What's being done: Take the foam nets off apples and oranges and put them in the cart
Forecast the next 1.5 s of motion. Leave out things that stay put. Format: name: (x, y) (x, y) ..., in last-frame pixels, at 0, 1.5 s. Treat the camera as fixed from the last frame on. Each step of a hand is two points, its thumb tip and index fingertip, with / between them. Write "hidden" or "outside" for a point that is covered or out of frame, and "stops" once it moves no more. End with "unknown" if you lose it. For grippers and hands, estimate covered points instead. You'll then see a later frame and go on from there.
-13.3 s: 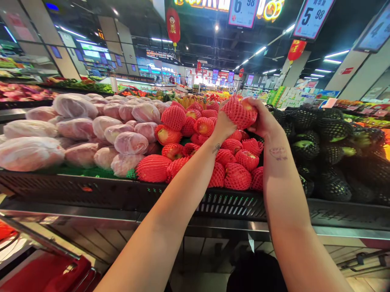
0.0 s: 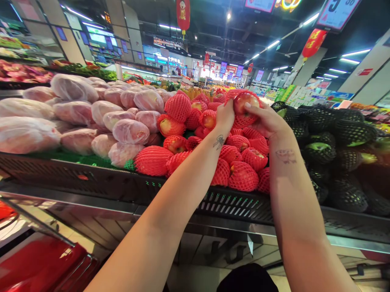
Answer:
red foam net: (244, 112) (258, 116)
red apple: (246, 106) (259, 116)
right hand: (241, 105)/(240, 102) (260, 106)/(258, 109)

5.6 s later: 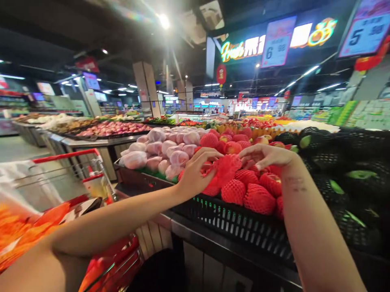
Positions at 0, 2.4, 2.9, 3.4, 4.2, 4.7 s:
red foam net: (226, 168) (259, 143) (266, 142) (267, 146) (257, 139) (257, 136)
red apple: hidden (260, 147) (266, 145) (267, 148) (258, 137) (259, 135)
left hand: (214, 166)/(222, 158) (257, 129)/(261, 130) (258, 128)/(264, 130) unknown
right hand: (255, 169)/(239, 160) (258, 129)/(254, 134) (269, 121)/(271, 129) (271, 125)/(275, 131) (270, 123)/(267, 136) (254, 131)/(254, 134)

